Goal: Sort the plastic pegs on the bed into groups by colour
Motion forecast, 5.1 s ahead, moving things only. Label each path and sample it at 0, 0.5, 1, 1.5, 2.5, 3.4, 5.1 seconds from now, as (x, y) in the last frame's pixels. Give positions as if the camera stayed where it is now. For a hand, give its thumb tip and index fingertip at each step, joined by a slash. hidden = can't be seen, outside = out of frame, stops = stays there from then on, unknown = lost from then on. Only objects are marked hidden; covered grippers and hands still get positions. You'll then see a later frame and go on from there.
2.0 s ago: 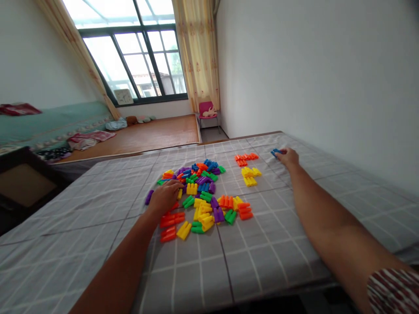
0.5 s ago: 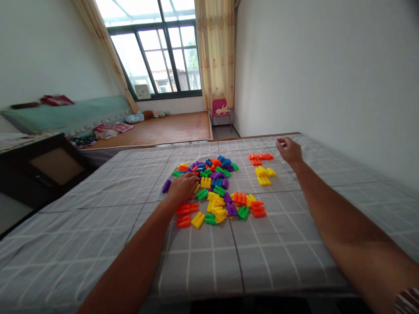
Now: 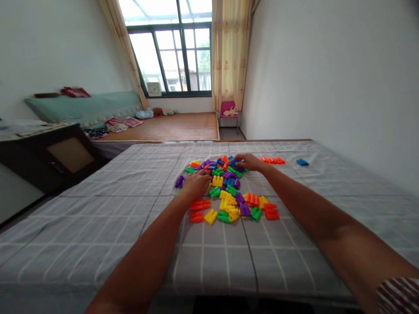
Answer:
blue plastic peg: (233, 162) (241, 164) (290, 145) (300, 157) stops
blue plastic peg: hidden hidden hidden hidden (238, 162) (231, 160) (224, 159)
left hand: (210, 180)/(212, 181) (203, 175)/(205, 176) (199, 174)/(202, 174) (199, 175)/(200, 175) (203, 176)/(203, 177) (200, 174)/(202, 176) (188, 164)/(192, 163)
right hand: (237, 165)/(234, 162) (244, 171)/(242, 164) (286, 149)/(290, 145) (300, 159)/(303, 157) (268, 153)/(265, 151) (237, 161)/(234, 161) (225, 157)/(221, 157)

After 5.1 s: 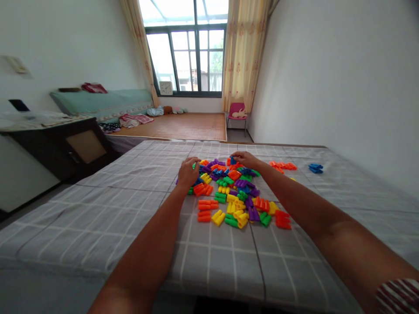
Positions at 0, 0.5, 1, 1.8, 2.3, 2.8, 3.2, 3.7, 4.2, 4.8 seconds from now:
blue plastic peg: (234, 160) (313, 154) (332, 164) (320, 161) (320, 168) (330, 173) (320, 168) (331, 174) (321, 170) (320, 170)
right hand: (235, 159)/(231, 159) (317, 151)/(316, 151) (335, 165)/(336, 163) (317, 164)/(321, 161) (311, 169)/(318, 167) (332, 165)/(333, 166) (311, 170)/(316, 165) (335, 170)/(339, 168) (322, 174)/(325, 169) (321, 174)/(322, 170)

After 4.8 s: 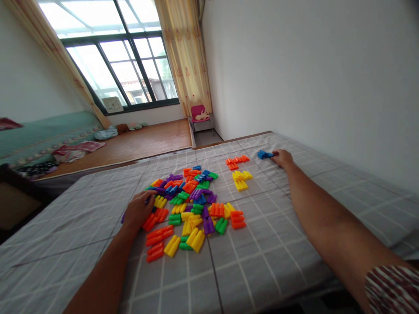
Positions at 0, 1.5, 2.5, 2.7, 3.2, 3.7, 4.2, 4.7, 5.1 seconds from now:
blue plastic peg: hidden (207, 174) (205, 173) (245, 142) (271, 152) stops
left hand: (154, 196)/(157, 193) (155, 196)/(158, 194) (163, 201)/(165, 195) (162, 200)/(164, 194) (161, 199)/(164, 195) (160, 199)/(164, 193) (156, 200)/(164, 195) (158, 201)/(166, 196) (164, 198)/(172, 194)
right hand: (271, 158)/(271, 155) (270, 156)/(270, 153) (208, 176)/(204, 171) (238, 148)/(239, 142) (271, 155)/(270, 147) (271, 148)/(270, 138) (210, 194)/(204, 191) (212, 187)/(207, 188) (209, 189)/(204, 187)

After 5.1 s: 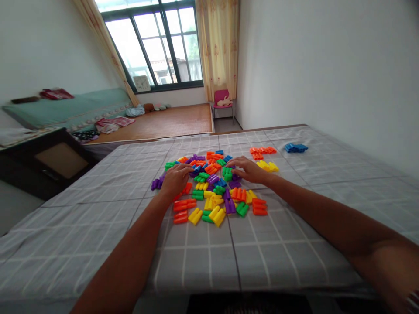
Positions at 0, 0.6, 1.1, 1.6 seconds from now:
purple plastic peg: (235, 175) (220, 164) (310, 163) (306, 162)
right hand: (232, 172)/(227, 170) (224, 164)/(220, 162) (308, 156)/(309, 154) (300, 166)/(305, 159)

